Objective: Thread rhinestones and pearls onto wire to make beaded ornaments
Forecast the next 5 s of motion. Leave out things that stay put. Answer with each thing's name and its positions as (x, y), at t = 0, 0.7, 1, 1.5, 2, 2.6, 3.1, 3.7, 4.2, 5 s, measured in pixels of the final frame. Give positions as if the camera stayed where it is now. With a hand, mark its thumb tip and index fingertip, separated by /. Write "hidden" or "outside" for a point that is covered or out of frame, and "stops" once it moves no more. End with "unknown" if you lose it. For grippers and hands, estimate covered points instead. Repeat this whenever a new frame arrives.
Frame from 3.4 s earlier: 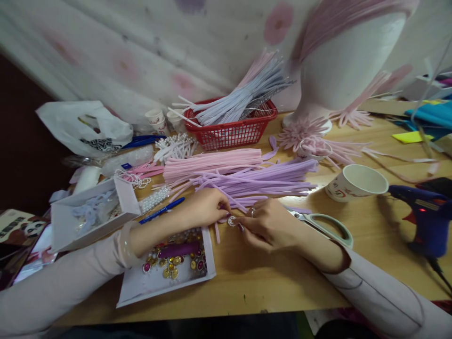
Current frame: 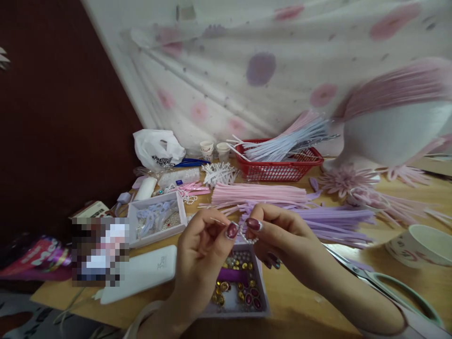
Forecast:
small pearl loop on wire: (249, 234) (250, 242) (250, 243) (251, 244) (254, 250) (247, 251) (250, 245) (265, 256) (253, 244) (252, 230)
left hand: (231, 226)/(230, 233) (234, 234)/(235, 242) (232, 234)/(233, 240) (235, 235)/(238, 255) unknown
right hand: (247, 222)/(258, 242) (250, 225)/(251, 243) (252, 228)/(251, 239) (252, 230)/(256, 246) (248, 230)/(261, 263) (254, 257)/(256, 264) (248, 233)/(259, 259) (246, 225)/(257, 263) (264, 245)/(256, 255) (260, 231)/(262, 252)

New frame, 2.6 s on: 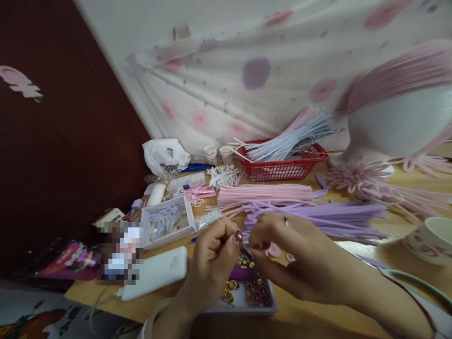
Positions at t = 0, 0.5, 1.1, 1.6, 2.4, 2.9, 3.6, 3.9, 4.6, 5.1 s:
small pearl loop on wire: (246, 247) (250, 241) (263, 251) (252, 240) (250, 227) (252, 229) (247, 234) (242, 234) (252, 246) (250, 256)
left hand: (239, 232)/(235, 252) (242, 239)/(241, 259) (245, 250)/(253, 264) (248, 226)/(243, 246) (242, 236)/(247, 230) (241, 234)/(249, 230) (236, 229)/(239, 229) (230, 230)/(236, 230) (235, 243)/(242, 250) (235, 246)/(240, 250)
right hand: (252, 251)/(254, 258) (245, 229)/(257, 254) (243, 222)/(256, 257) (261, 240)/(254, 250) (255, 227)/(260, 247) (251, 221)/(261, 239) (246, 226)/(259, 244) (244, 230)/(250, 243) (241, 241)/(257, 263) (243, 250)/(246, 254)

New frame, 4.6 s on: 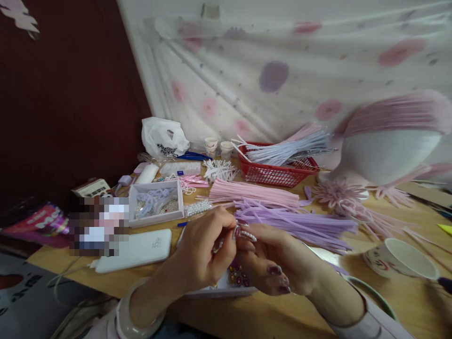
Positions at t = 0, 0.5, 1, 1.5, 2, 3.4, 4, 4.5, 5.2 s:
small pearl loop on wire: (246, 234) (244, 242) (241, 235) (245, 240) (241, 234) (241, 238) (242, 235) (245, 237) (248, 244)
right hand: (238, 228)/(248, 251) (240, 235)/(240, 241) (254, 241)/(245, 252) (244, 235)/(244, 248) (244, 244)/(247, 257) (240, 228)/(236, 252) (248, 241)/(239, 247) (241, 244)/(244, 254) (245, 238)/(249, 256)

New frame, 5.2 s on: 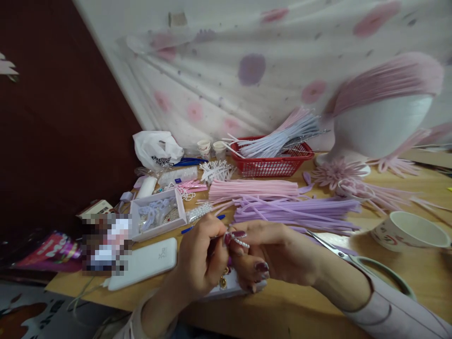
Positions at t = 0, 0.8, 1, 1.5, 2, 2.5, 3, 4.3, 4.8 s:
small pearl loop on wire: (240, 242) (240, 244) (239, 242) (236, 240) (235, 230) (230, 230) (223, 225) stops
left hand: (222, 238)/(228, 245) (224, 238)/(228, 242) (224, 239)/(229, 242) (221, 236)/(226, 241) (230, 233)/(230, 222) (224, 224)/(226, 227) (218, 218)/(220, 221) (223, 217)/(222, 228) (218, 214)/(220, 227)
right hand: (234, 238)/(241, 254) (236, 228)/(236, 266) (234, 231)/(236, 263) (230, 245)/(237, 244) (233, 230)/(231, 235) (228, 228)/(231, 228) (226, 228)/(229, 226) (227, 228)/(227, 233) (229, 223)/(230, 231)

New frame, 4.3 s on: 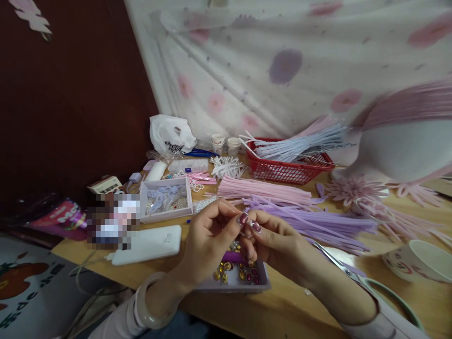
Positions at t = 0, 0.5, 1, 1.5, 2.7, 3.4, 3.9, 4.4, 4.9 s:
small pearl loop on wire: (247, 227) (245, 225) (239, 222) (239, 228) (261, 244) (260, 249) (265, 253) (266, 257) (264, 253)
scissors with pale green handles: (357, 280) (357, 280) (357, 280) (351, 279) (293, 277) (280, 269) (282, 274) (286, 279) (354, 270)
left hand: (243, 215)/(241, 225) (239, 211)/(237, 224) (240, 217)/(243, 217) (246, 230)/(250, 218) (265, 248)/(258, 240) (264, 253)/(262, 250) (268, 258)/(263, 255) (270, 262)/(265, 258) (266, 255)/(273, 244)
right hand: (251, 227)/(248, 232) (251, 221)/(249, 230) (270, 240)/(270, 241) (361, 289)/(350, 274) (277, 299)/(294, 278) (261, 281)/(279, 267) (264, 291)/(277, 269) (270, 287)/(285, 284) (350, 278)/(359, 277)

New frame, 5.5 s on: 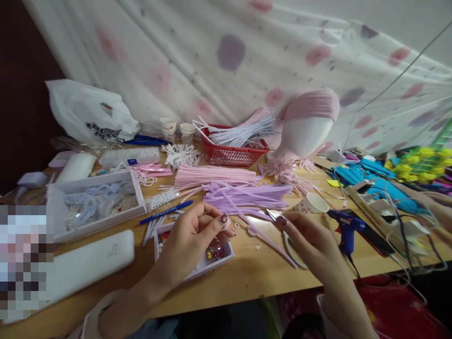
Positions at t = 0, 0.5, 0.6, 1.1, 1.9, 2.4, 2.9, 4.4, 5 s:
small pearl loop on wire: (226, 223) (212, 215) (216, 221) (222, 226) (220, 224) (218, 224) (225, 229) (223, 223) (220, 221)
left hand: (230, 215)/(220, 221) (216, 214)/(218, 209) (222, 224)/(222, 212) (227, 235)/(227, 218) (220, 217)/(218, 221) (216, 214)/(214, 228) (220, 223)/(216, 233) (225, 233)/(227, 214) (219, 232)/(224, 214)
right hand: (279, 223)/(274, 225) (217, 217)/(215, 222) (221, 220)/(219, 224) (229, 222)/(221, 226) (226, 219)/(221, 228) (226, 222)/(218, 229) (235, 221)/(223, 231) (229, 216)/(223, 227) (230, 224)/(220, 225)

